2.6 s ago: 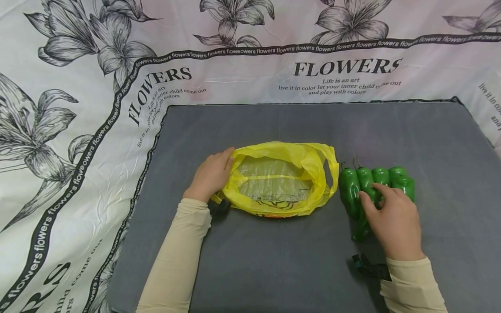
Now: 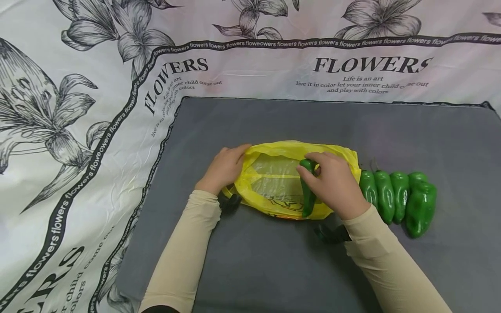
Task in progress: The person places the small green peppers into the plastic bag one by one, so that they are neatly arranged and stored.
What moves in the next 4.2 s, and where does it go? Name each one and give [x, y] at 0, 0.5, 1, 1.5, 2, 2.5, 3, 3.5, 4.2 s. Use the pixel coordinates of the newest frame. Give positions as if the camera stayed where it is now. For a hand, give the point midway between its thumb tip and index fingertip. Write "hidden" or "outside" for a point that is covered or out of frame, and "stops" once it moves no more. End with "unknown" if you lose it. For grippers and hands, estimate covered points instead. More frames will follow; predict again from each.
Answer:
slim green pepper: [308, 187] [294, 177] [278, 174] [267, 171] [261, 169] [259, 170] stops
right hand: [303, 165] [289, 155] [274, 152] [262, 149] [259, 150] [259, 152] [259, 154] stops

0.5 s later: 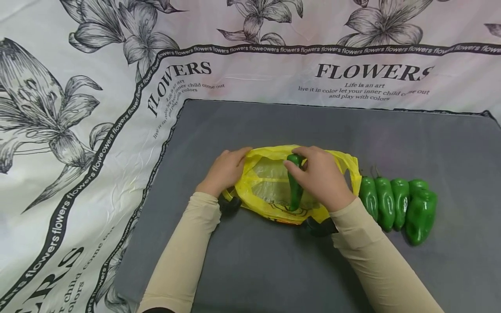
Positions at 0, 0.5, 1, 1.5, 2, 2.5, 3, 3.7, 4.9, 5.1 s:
slim green pepper: [295, 182] [279, 178] [268, 174] [262, 173] [261, 174] [260, 175] [260, 177] [260, 178] [264, 179] [264, 180]
right hand: [291, 159] [275, 156] [263, 153] [261, 153] [260, 156] [260, 157] [260, 160] stops

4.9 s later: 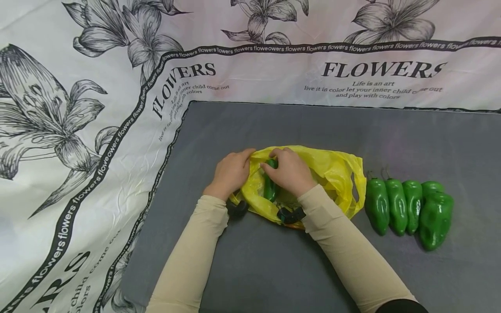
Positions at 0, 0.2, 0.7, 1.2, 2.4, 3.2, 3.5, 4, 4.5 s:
right hand: [269, 162] [270, 162] [274, 162] [278, 163] [294, 172] [311, 173] [319, 174] [335, 175] [349, 175]

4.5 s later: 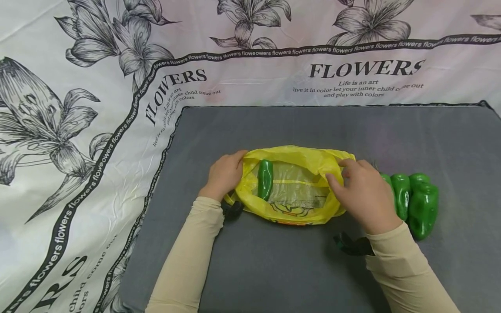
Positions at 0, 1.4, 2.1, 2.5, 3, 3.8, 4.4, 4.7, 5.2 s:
green pepper with long stem: hidden [368, 194] [363, 193] [360, 193] [358, 193] [366, 188] [370, 183] [372, 180] [373, 174]
right hand: [337, 170] [367, 177] [362, 180] [360, 181] [358, 181] [369, 175] [372, 169] [371, 166] [372, 159]

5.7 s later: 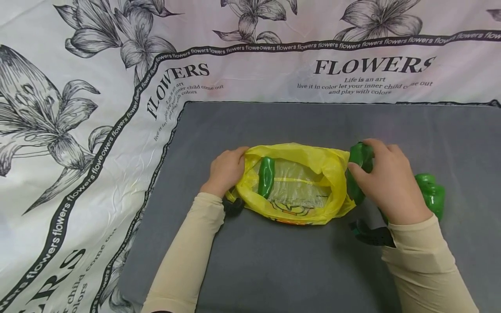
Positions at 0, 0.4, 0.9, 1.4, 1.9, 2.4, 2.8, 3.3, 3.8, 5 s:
green pepper with long stem: [359, 172] [338, 168] [314, 169] [297, 173] [291, 176] [287, 181] [285, 185] stops
right hand: [360, 152] [338, 149] [314, 151] [298, 155] [292, 160] [287, 167] [287, 170] [285, 172] [284, 169] [285, 165]

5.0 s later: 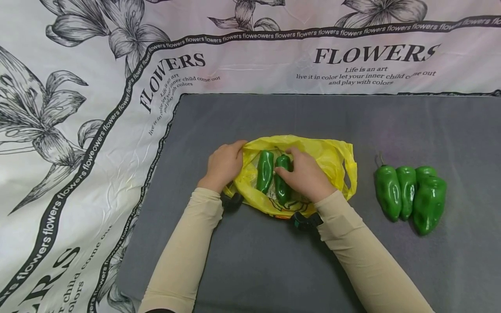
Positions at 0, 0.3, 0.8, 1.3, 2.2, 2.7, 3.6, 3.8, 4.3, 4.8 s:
right hand: [284, 160] [284, 159] [283, 157] [288, 159] [306, 161] [316, 165] [340, 172] [346, 174] [366, 174] [382, 176]

